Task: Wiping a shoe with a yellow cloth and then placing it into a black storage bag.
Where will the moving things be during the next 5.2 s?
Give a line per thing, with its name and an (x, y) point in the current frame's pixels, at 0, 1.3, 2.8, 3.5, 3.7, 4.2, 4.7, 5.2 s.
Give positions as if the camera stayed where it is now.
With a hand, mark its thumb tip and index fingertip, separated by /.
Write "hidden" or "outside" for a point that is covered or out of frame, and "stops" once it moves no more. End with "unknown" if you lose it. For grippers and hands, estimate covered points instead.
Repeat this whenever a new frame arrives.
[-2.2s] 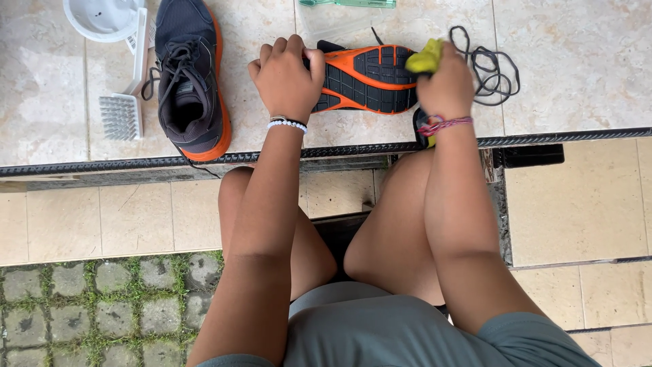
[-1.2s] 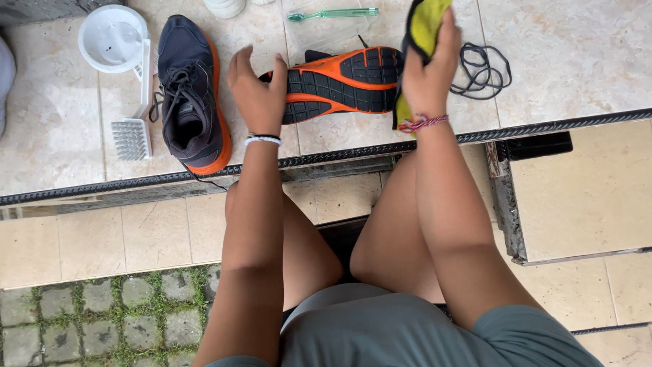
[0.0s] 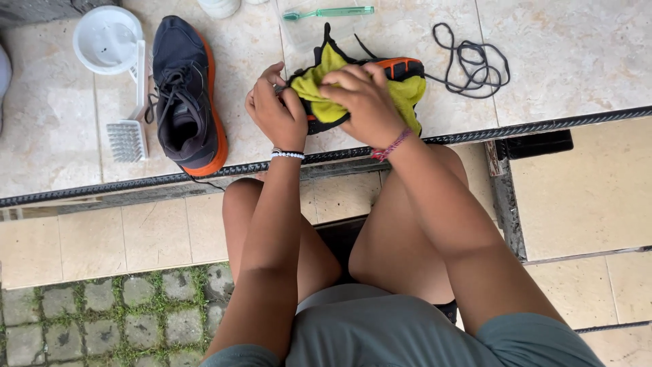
navy sneaker with orange sole, unlaced: (351, 92) (348, 82) (338, 83) (339, 84) (342, 82) (343, 85) stops
yellow and gray cloth: (341, 90) (363, 77) (362, 94) (378, 94) (358, 94) (397, 92) (398, 99) (380, 86)
left hand: (280, 92)/(285, 87) (329, 52)/(312, 76) (313, 57)/(310, 68) (323, 57)/(311, 73) (323, 56)/(310, 70) (318, 59)/(312, 75) (320, 62)/(312, 83) (319, 61)/(314, 80)
right hand: (340, 113)/(318, 94) (344, 68)/(343, 48) (345, 81)/(333, 77) (367, 75)/(354, 65) (339, 110)/(330, 85) (397, 53)/(395, 44) (396, 65)/(391, 53) (383, 85)/(378, 66)

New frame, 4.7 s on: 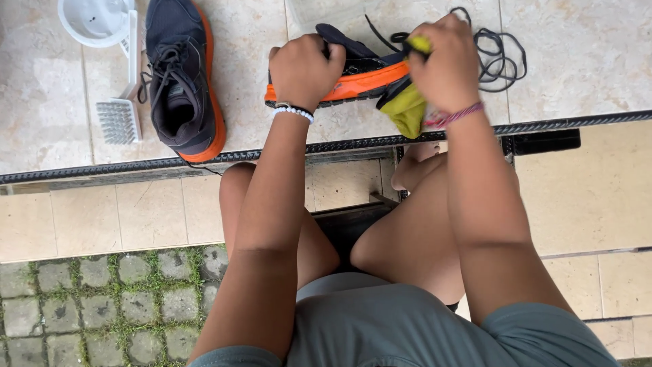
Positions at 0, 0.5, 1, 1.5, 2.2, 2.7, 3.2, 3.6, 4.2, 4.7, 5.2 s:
navy sneaker with orange sole, unlaced: (354, 74) (357, 79) (359, 77) (349, 77) (347, 74) (346, 74) (343, 74) (367, 79) (388, 87) (436, 114) (436, 114)
yellow and gray cloth: (410, 92) (392, 78) (408, 79) (407, 81) (372, 75) (389, 76) (363, 71) (381, 78) (372, 64) (350, 76) (348, 68)
left hand: (329, 48)/(319, 70) (328, 47)/(322, 67) (334, 58)/(329, 75) (331, 50)/(325, 74) (330, 45)/(322, 68) (316, 25)/(308, 54) (299, 42)/(297, 48) (323, 51)/(318, 71) (319, 42)/(317, 75) (260, 40)/(280, 31) (283, 65)/(269, 37)
right hand: (410, 56)/(406, 41) (396, 77)/(391, 56) (416, 29)/(413, 30) (409, 18)/(408, 27) (346, 87)/(349, 63) (353, 97)/(316, 88) (361, 87)/(355, 57) (374, 97)/(352, 76) (347, 63)/(345, 24) (385, 76)/(408, 39) (431, 24)/(424, 20)

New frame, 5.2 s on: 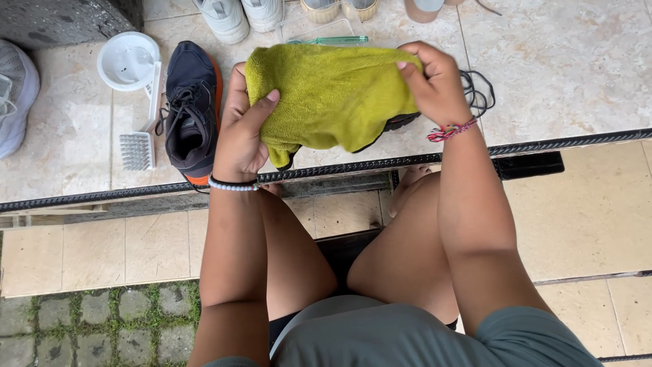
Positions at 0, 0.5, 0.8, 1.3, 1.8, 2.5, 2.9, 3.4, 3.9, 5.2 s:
navy sneaker with orange sole, unlaced: (387, 118) (387, 118) (364, 113) (355, 117) (360, 110) (371, 105) (376, 110) (368, 108) (352, 119) (384, 95)
yellow and gray cloth: (331, 97) (354, 118) (342, 127) (322, 123) (328, 118) (328, 120) (340, 121) (327, 120) (311, 125) (313, 116)
left hand: (276, 94)/(264, 72) (337, 111)/(316, 78) (360, 131)/(361, 105) (322, 125)/(312, 97) (375, 126)/(358, 101) (384, 101)/(367, 120) (361, 122)/(337, 102) (316, 103)/(322, 96) (330, 126)/(305, 86) (279, 96)/(296, 76)
right hand: (399, 62)/(394, 60) (371, 84)/(378, 59) (369, 87)/(374, 74) (386, 80)/(378, 97) (407, 84)/(411, 107) (415, 78)/(421, 92) (419, 77)/(436, 90) (359, 106)/(360, 97) (354, 109)/(352, 103) (347, 106)/(371, 76)

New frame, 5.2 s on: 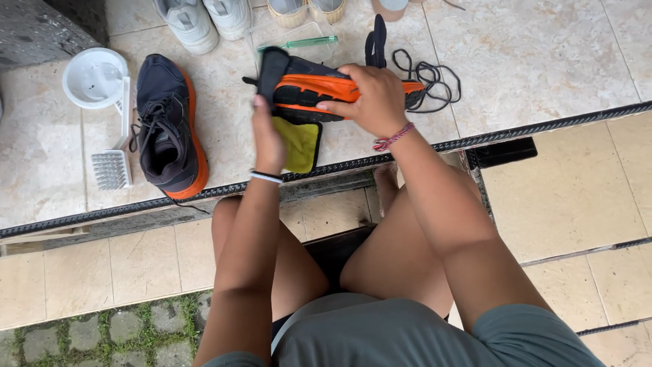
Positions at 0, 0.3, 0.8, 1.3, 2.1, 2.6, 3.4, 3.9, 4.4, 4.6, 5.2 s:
navy sneaker with orange sole, unlaced: (341, 92) (345, 95) (344, 106) (343, 104) (328, 70) (325, 69) (328, 51) (330, 53) (331, 58) (329, 61) (321, 96)
yellow and gray cloth: (288, 117) (286, 114) (291, 116) (292, 124) (299, 105) (269, 85) (279, 82) (311, 113) (286, 94) (268, 90) (272, 105)
left hand: (252, 99)/(268, 78) (278, 102)/(274, 77) (342, 115)/(329, 94) (272, 96)/(275, 90) (288, 108)/(296, 93) (240, 76)/(258, 53) (303, 72)/(295, 54) (341, 118)/(328, 109) (263, 69)/(261, 52) (264, 69)/(270, 61) (256, 94)/(266, 86)
right hand: (320, 105)/(343, 74) (319, 112)/(347, 77) (345, 91)/(343, 96) (303, 123)/(322, 97) (311, 81)/(338, 68) (314, 89)/(344, 77) (325, 67)/(350, 64) (335, 56)/(357, 58) (314, 75)/(343, 44) (314, 92)/(321, 58) (322, 103)/(339, 112)

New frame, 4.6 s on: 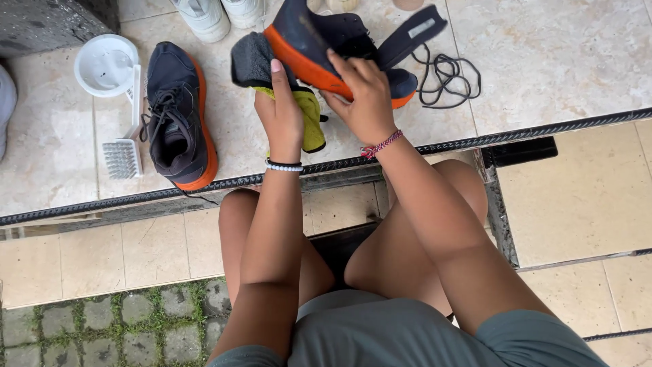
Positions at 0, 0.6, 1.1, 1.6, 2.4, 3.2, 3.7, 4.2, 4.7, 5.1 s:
navy sneaker with orange sole, unlaced: (341, 57) (331, 93) (337, 95) (337, 95) (340, 93) (339, 86) (344, 86) (342, 93) (342, 93) (337, 91)
yellow and gray cloth: (277, 87) (281, 102) (315, 95) (323, 89) (379, 68) (325, 71) (326, 78) (360, 71) (330, 93) (328, 89)
left hand: (273, 64)/(279, 55) (264, 91)/(275, 81) (295, 81)/(296, 73) (286, 63)/(305, 69) (335, 127)/(330, 111) (283, 111)/(275, 102) (274, 92)/(278, 99) (279, 91)/(280, 98) (288, 103)/(295, 79) (279, 99)/(292, 93)
right hand: (325, 88)/(333, 53) (332, 100)/(350, 110) (334, 114)/(310, 85) (351, 91)/(340, 95) (397, 69)/(401, 78) (297, 97)/(307, 109) (293, 102)/(313, 116) (326, 92)/(369, 119) (322, 88)/(332, 88) (310, 84)/(299, 95)

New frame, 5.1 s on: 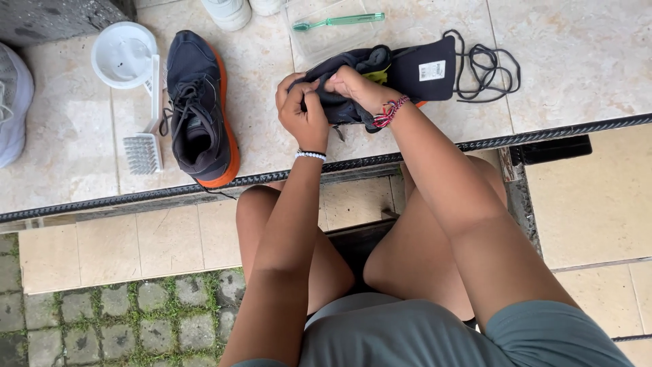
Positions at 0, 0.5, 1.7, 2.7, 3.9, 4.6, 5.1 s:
navy sneaker with orange sole, unlaced: (371, 86) (377, 92) (385, 104) (384, 93) (378, 94) stops
yellow and gray cloth: (354, 82) (363, 80) (377, 112) (383, 92) (356, 91) (385, 92) (370, 94)
left hand: (306, 94)/(320, 87) (309, 81)/(312, 91) (311, 105)/(328, 81) (312, 99)/(303, 82) (297, 89)/(305, 79) (300, 100)/(307, 84) (300, 99)/(309, 88)
right hand: (337, 77)/(323, 87) (308, 97)/(340, 120) (344, 98)/(356, 97) (327, 76)/(354, 112) (315, 75)/(315, 93) (343, 121)/(359, 115) (322, 115)/(369, 126)

